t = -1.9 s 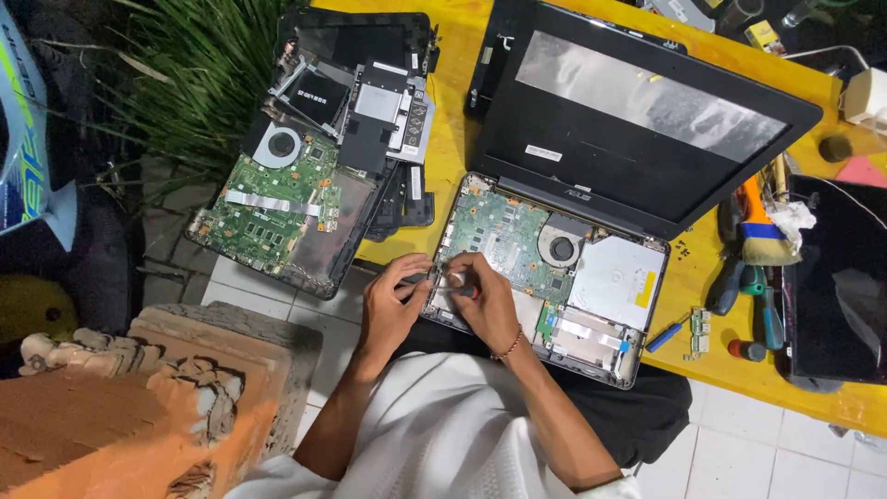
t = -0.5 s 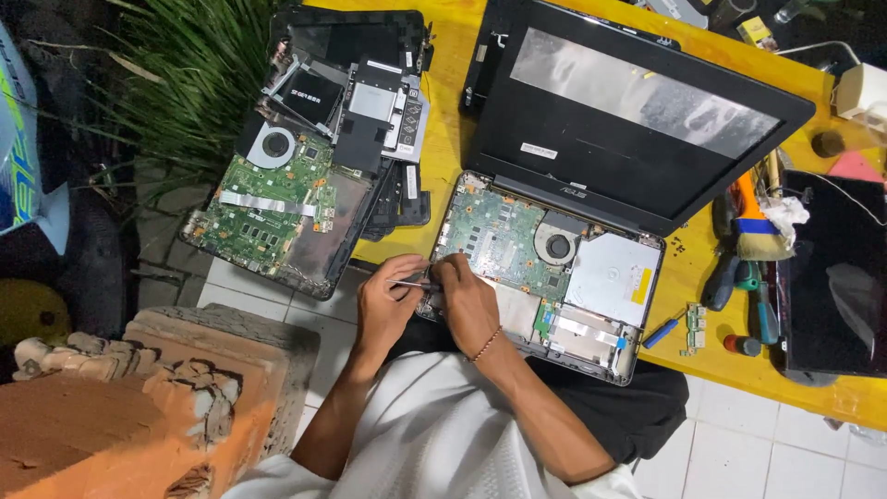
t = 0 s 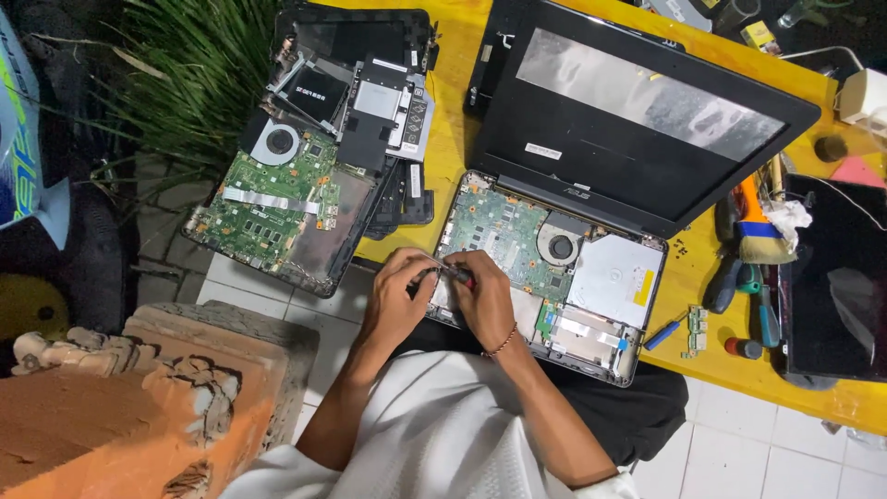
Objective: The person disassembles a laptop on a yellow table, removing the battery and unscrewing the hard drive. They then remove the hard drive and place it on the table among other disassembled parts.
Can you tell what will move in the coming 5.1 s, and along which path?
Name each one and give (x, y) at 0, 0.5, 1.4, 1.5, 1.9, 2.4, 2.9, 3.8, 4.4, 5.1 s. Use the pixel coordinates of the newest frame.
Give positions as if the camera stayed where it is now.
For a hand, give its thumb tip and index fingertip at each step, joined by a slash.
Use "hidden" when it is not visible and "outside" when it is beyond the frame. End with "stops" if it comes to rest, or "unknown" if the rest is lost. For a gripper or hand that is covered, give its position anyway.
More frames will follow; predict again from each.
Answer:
red-handled screwdriver: (456, 274) (479, 271) (522, 276) (564, 285) (635, 350) (644, 327) (684, 324) (630, 289) (579, 271) (551, 257)
left hand: (431, 270)/(438, 265) (438, 265)/(439, 265) (445, 275)/(442, 276) (443, 270)/(452, 264) (485, 279)/(487, 266) (491, 279)/(495, 269) (472, 267)/(479, 258) (465, 272)/(472, 246) stops
right hand: (453, 282)/(446, 264) (476, 271)/(469, 262) (539, 283)/(534, 263) (572, 293)/(561, 273) (627, 344)/(638, 342) (638, 323)/(654, 323) (680, 323)/(695, 327) (621, 284)/(638, 285) (577, 268)/(597, 265) (552, 257)/(558, 254)

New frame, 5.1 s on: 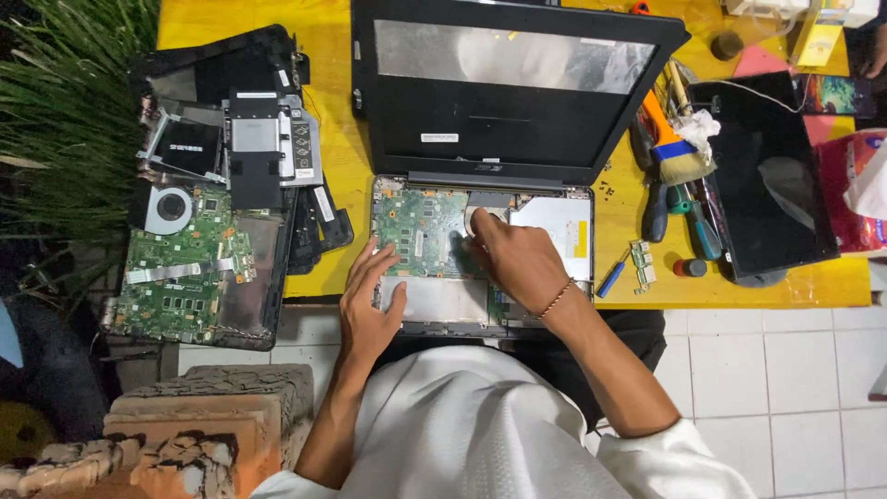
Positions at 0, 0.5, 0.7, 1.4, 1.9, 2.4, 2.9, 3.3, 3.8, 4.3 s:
red-handled screwdriver: (474, 243) (469, 243) (465, 238) (464, 237) (464, 234) (466, 240) (466, 234) (469, 235) (472, 231) (503, 252)
left hand: (403, 281)/(402, 258) (396, 282)/(397, 255) (387, 286)/(385, 248) (383, 295)/(379, 250) (381, 292)/(380, 253) (381, 290)/(382, 253) (383, 288)/(385, 255) (384, 287)/(386, 255) (398, 284)/(397, 256) (438, 277)/(436, 253)
right hand: (475, 243)/(479, 237) (450, 259)/(485, 236) (485, 253)/(473, 231) (484, 269)/(470, 240) (470, 239)/(475, 231) (471, 261)/(468, 234) (477, 243)/(469, 228) (476, 259)/(470, 236) (475, 243)/(472, 229) (501, 261)/(504, 239)

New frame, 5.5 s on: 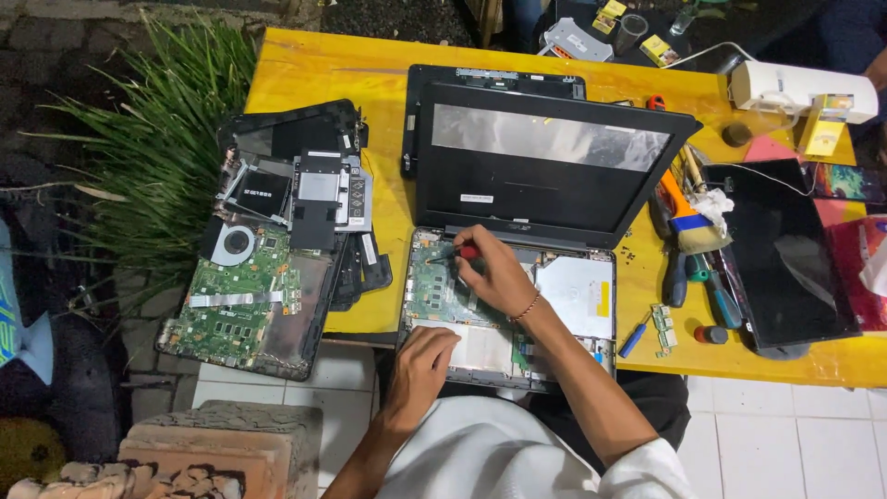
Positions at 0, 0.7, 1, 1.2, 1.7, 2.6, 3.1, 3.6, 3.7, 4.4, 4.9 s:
left hand: (451, 343)/(458, 337) (414, 318)/(413, 306) (416, 318)/(416, 303) (417, 320)/(416, 304) (418, 320)/(417, 303) (418, 317)/(418, 305) (425, 318)/(421, 304) (425, 317)/(422, 305) (424, 317)/(423, 305) (425, 318)/(422, 306) (416, 313)/(416, 300)
right hand: (459, 259)/(457, 248) (412, 249)/(412, 235) (417, 247)/(428, 231) (429, 259)/(411, 235) (416, 248)/(416, 228) (430, 252)/(421, 233) (443, 263)/(429, 239) (441, 268)/(428, 248) (440, 269)/(425, 249) (426, 263)/(420, 236) (438, 259)/(427, 227)

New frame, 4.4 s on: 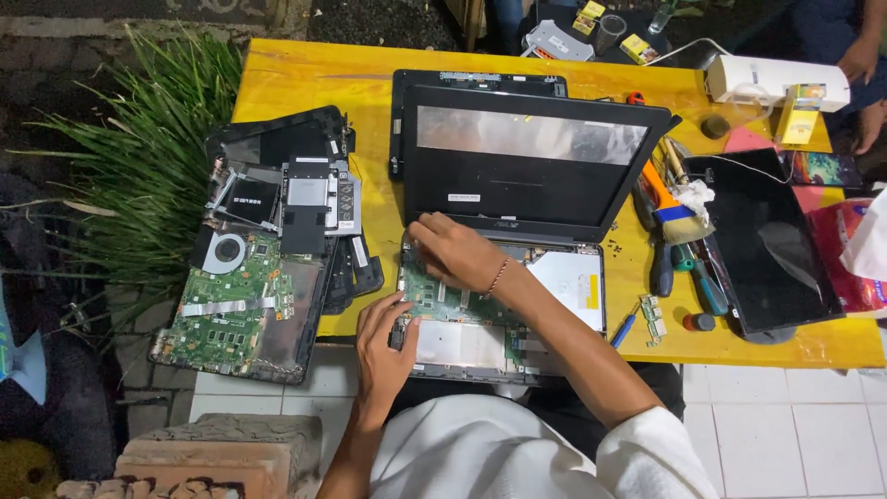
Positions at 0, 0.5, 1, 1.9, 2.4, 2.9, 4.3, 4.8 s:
red-handled screwdriver: hidden hidden (497, 296) (570, 338) (570, 338) (582, 322) (564, 301) (540, 281)
left hand: (417, 317)/(414, 305) (408, 312)/(407, 299) (440, 314)/(444, 307) (425, 331)/(426, 329) (442, 342)/(443, 340) (443, 331)/(441, 322) (508, 326)/(508, 310) (510, 325)/(510, 310)
right hand: (417, 263)/(410, 236) (428, 258)/(415, 227) (493, 303)/(490, 287) (571, 337)/(578, 325) (570, 341)/(578, 326) (583, 321)/(593, 308) (559, 303)/(569, 286) (533, 279)/(547, 277)

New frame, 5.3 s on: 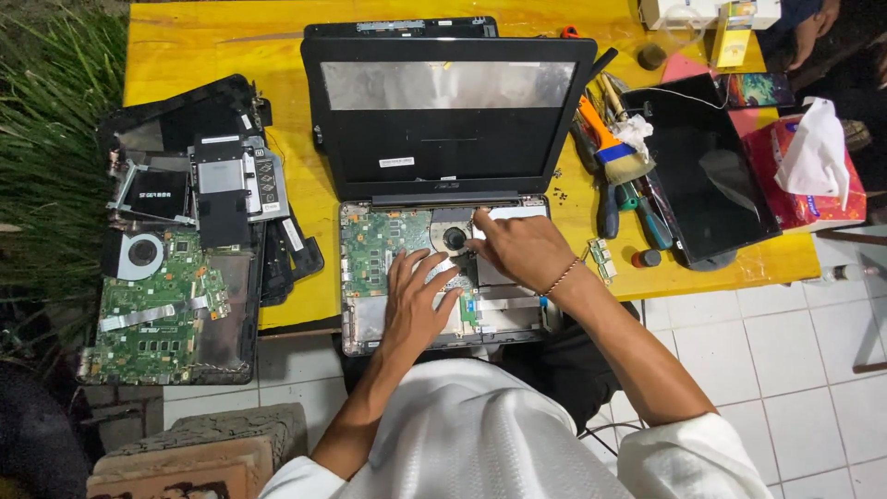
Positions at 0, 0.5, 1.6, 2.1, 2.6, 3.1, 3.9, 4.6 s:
red-handled screwdriver: (478, 233) (472, 232) (477, 234) (479, 234) (483, 240) (499, 283) (592, 274) (559, 252)
left hand: (460, 287)/(456, 272) (460, 288)/(456, 273) (460, 288)/(458, 273) (458, 288)/(457, 273) (459, 289)/(456, 272) (452, 301)/(458, 293) (406, 308)/(409, 298) (456, 278)/(454, 255)
right hand: (478, 243)/(481, 228) (486, 262)/(462, 233) (483, 255)/(475, 240) (485, 249)/(483, 238) (493, 251)/(479, 237) (491, 292)/(492, 268) (576, 267)/(583, 275) (555, 252)/(557, 251)

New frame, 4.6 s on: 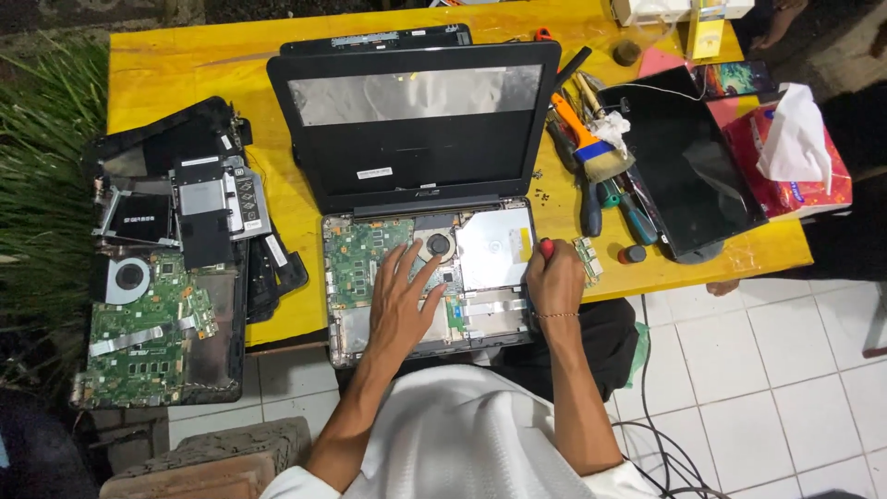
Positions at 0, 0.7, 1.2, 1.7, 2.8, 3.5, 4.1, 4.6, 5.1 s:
red-handled screwdriver: (546, 251) (548, 256) (553, 255) (579, 246) hidden (551, 285) (507, 319) (502, 318) (490, 313)
silver optical drive with yellow label: (496, 247) (497, 248) (504, 246) (525, 237) (450, 295) (475, 280) (418, 354) (419, 351) (427, 351)
left hand: (442, 283)/(438, 260) (445, 285)/(442, 260) (445, 283)/(442, 260) (447, 284)/(442, 259) (430, 283)/(435, 277) (441, 296)/(414, 254) (438, 300)/(435, 279) (430, 297)/(425, 318) (432, 293)/(425, 316)
right hand: (542, 250)/(544, 250) (544, 257)/(548, 255) (550, 254)/(552, 254) (575, 245)/(579, 244) (503, 302)/(483, 295) (536, 279)/(533, 276) (486, 316)/(486, 307) (478, 307)/(474, 312) (478, 307)/(476, 315)

